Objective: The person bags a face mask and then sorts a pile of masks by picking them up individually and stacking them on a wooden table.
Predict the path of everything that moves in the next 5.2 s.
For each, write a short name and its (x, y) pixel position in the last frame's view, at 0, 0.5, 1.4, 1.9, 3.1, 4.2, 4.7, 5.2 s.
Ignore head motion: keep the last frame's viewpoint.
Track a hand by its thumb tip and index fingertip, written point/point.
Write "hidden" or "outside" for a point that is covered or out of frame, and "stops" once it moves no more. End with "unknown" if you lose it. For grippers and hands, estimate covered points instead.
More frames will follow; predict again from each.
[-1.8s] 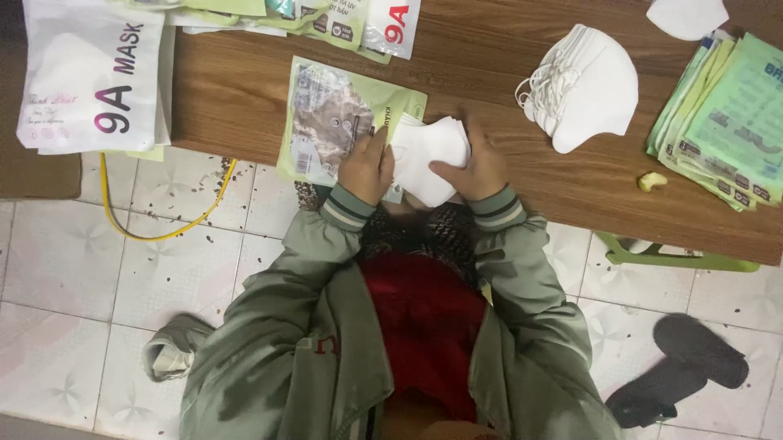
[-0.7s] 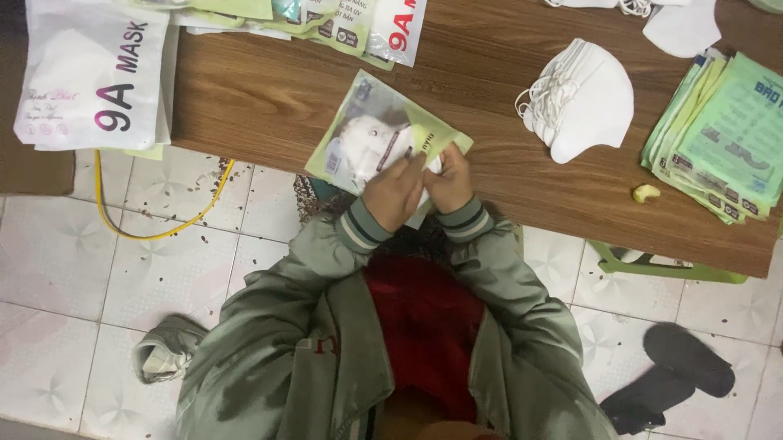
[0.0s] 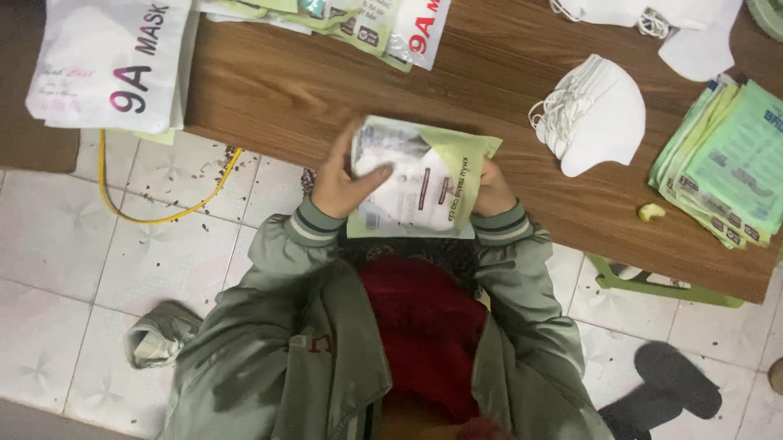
green plastic mask pouch: (418, 180) (322, 156) (266, 83) stops
bundle of folded white masks: (406, 186) (318, 166) (266, 94) stops
folded white face mask: (606, 119) (606, 119) (606, 119) (606, 119) (537, 154) (475, 153) stops
left hand: (393, 168)/(361, 119) (291, 154)/(269, 139) (242, 123)/(194, 110) (407, 155)/(404, 127) (455, 128)/(465, 117) (463, 122)/(469, 121) (461, 121)/(470, 111) (460, 119)/(467, 113)
right hand: (455, 169)/(459, 143) (413, 153)/(417, 129) (448, 168)/(447, 153) (631, 105)/(642, 93) (526, 146)/(550, 130) (569, 119)/(603, 82) (565, 120)/(618, 80) (565, 121)/(616, 79)

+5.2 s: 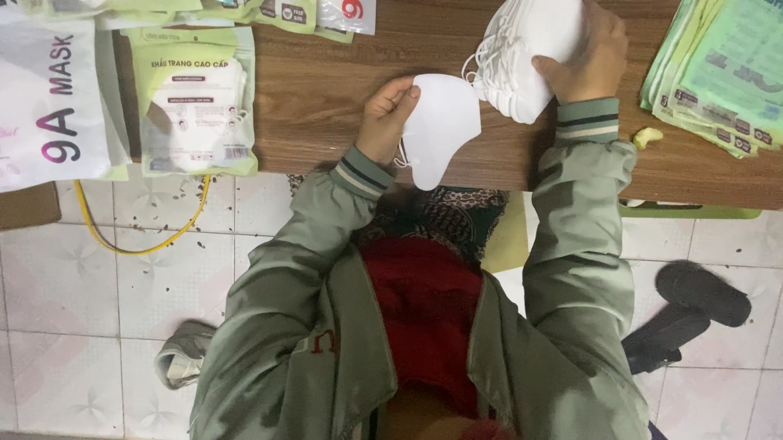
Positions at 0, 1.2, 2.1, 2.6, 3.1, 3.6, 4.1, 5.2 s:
folded white face mask: (439, 126) (422, 131) hidden hidden hidden hidden hidden hidden
folded white face mask: (547, 46) (471, 118) (440, 127) (444, 131) (442, 129) (441, 129) hidden hidden
folded white face mask: hidden (546, 42) (546, 42) (546, 42) (541, 42) (533, 67) (441, 132) (441, 132)
right hand: (536, 62)/(585, 0) (495, 90)/(502, 79) (454, 105)/(465, 101) (538, 33)/outside (531, 47)/outside (576, 29)/(588, 30) (457, 95)/(464, 90) (537, 22)/(562, 7)

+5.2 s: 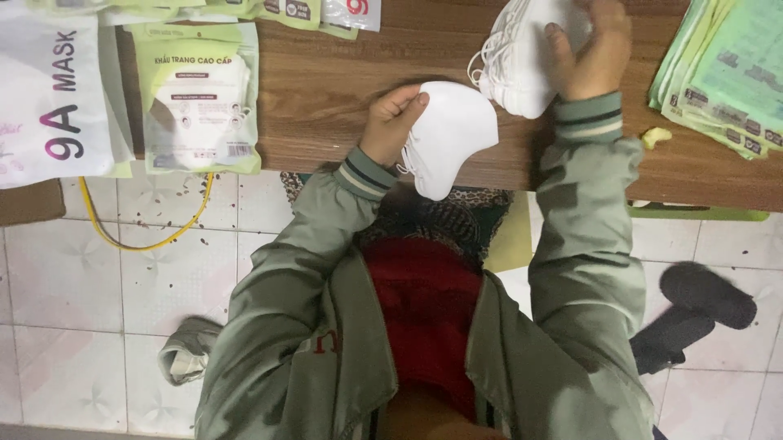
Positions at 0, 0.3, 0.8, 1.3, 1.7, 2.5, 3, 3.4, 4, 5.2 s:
folded white face mask: (542, 49) (547, 44) (559, 43) (456, 137) (446, 135) (448, 137) (447, 138) (446, 136) hidden hidden
folded white face mask: hidden hidden hidden (542, 47) (542, 47) (542, 47) (538, 42) (554, 41) (450, 139) (444, 134)
right hand: (549, 21)/(575, 5) (544, 40)/outside (604, 9)/(612, 25) (477, 95)/(482, 95) (465, 98)/(472, 96) (534, 41)/outside (530, 47)/outside (609, 7)/(609, 6) (468, 103)/(477, 103) (531, 22)/outside

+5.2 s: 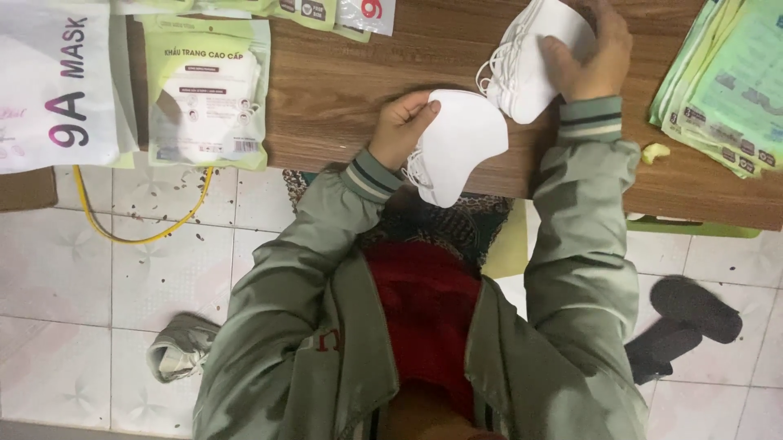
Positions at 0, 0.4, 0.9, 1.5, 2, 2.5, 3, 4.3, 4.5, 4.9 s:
folded white face mask: (547, 51) (548, 54) (544, 56) (578, 52) (469, 137) (453, 143) (445, 137) (460, 134) stops
left hand: (437, 105)/(446, 96) (437, 107)/(446, 98) (437, 108)/(446, 98) (436, 106)/(446, 98) (433, 104)/(443, 95) (434, 105)/(444, 94) (429, 100)/(433, 76) (439, 113)/(448, 102) stops
right hand: (545, 36)/outside (535, 57)/(584, 4) (532, 58)/(581, 10) (628, 22)/(635, 17) (483, 106)/(491, 99) (462, 111)/(471, 106) (456, 122)/(476, 85) (532, 64)/(594, 12) (533, 62)/(587, 18) (602, 34)/(607, 33)

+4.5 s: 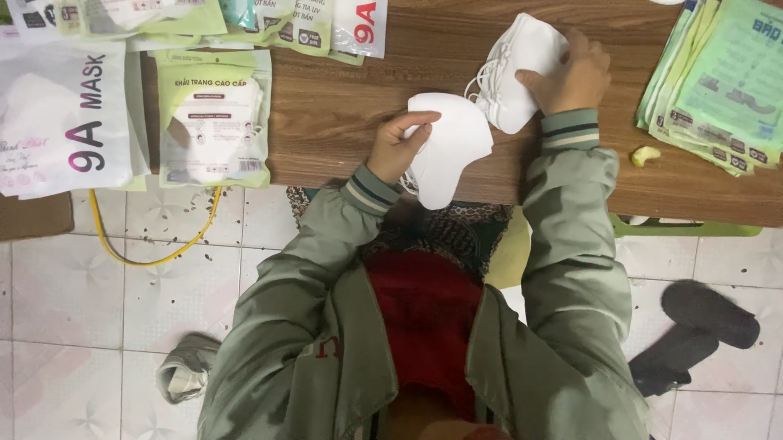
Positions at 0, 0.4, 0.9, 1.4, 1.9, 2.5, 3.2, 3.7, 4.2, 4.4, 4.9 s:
folded white face mask: (531, 66) (540, 66) (488, 125) (443, 145) (446, 145) (446, 144) (445, 145) (425, 150) hidden hidden hidden
folded white face mask: hidden hidden (531, 62) (531, 62) (531, 62) (523, 64) (533, 64) (470, 128) (442, 140) stops
left hand: (430, 126)/(438, 117) (430, 126)/(437, 116) (424, 118)/(435, 114) (429, 119)/(436, 123) (427, 122)/(434, 124) (428, 121)/(436, 121) (427, 122)/(434, 126) (419, 114)/(427, 132) (421, 115)/(428, 135) (425, 113)/(437, 123) (424, 116)/(433, 128)
right hand: (518, 75)/(566, 32) (580, 45)/(586, 45) (513, 88)/(519, 83) (467, 99)/(470, 97) (512, 69)/(571, 27) (508, 67)/(561, 22) (562, 43)/(582, 22) (486, 94)/(492, 82) (459, 110)/(466, 101) (453, 109)/(463, 98) (523, 56)/(571, 29)

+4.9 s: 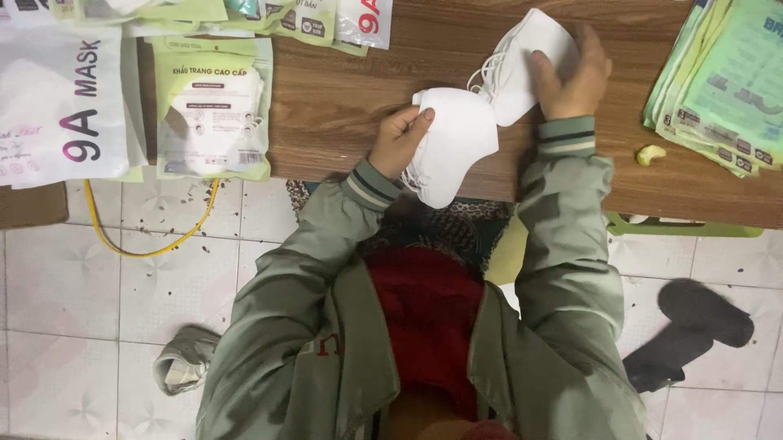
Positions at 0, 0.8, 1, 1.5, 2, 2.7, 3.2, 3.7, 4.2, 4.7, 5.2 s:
folded white face mask: (533, 61) (530, 62) (534, 61) (560, 90) (460, 145) (464, 145) (462, 146) (458, 147) (453, 148) hidden hidden
folded white face mask: hidden hidden hidden hidden (531, 68) (531, 68) (531, 68) (539, 62) (550, 88) (453, 144) (435, 143)
left hand: (431, 113)/(439, 125) (430, 115)/(436, 130) (431, 115)/(443, 119) (431, 116)/(418, 139) (429, 115)/(440, 124) (436, 123)/(443, 120) (435, 123)/(443, 118) (435, 123)/(442, 119) (432, 124)/(441, 119) (434, 118)/(436, 119) (412, 114)/(411, 110)
right hand: (533, 51)/(584, 24) (522, 66)/(576, 20) (529, 64)/(566, 30) (608, 56)/(613, 51) (475, 116)/(481, 112) (521, 73)/(579, 34) (522, 76)/(578, 30) (563, 59)/(570, 53) (576, 76)/(599, 44) (471, 120)/(492, 92) (459, 167)/(469, 117)

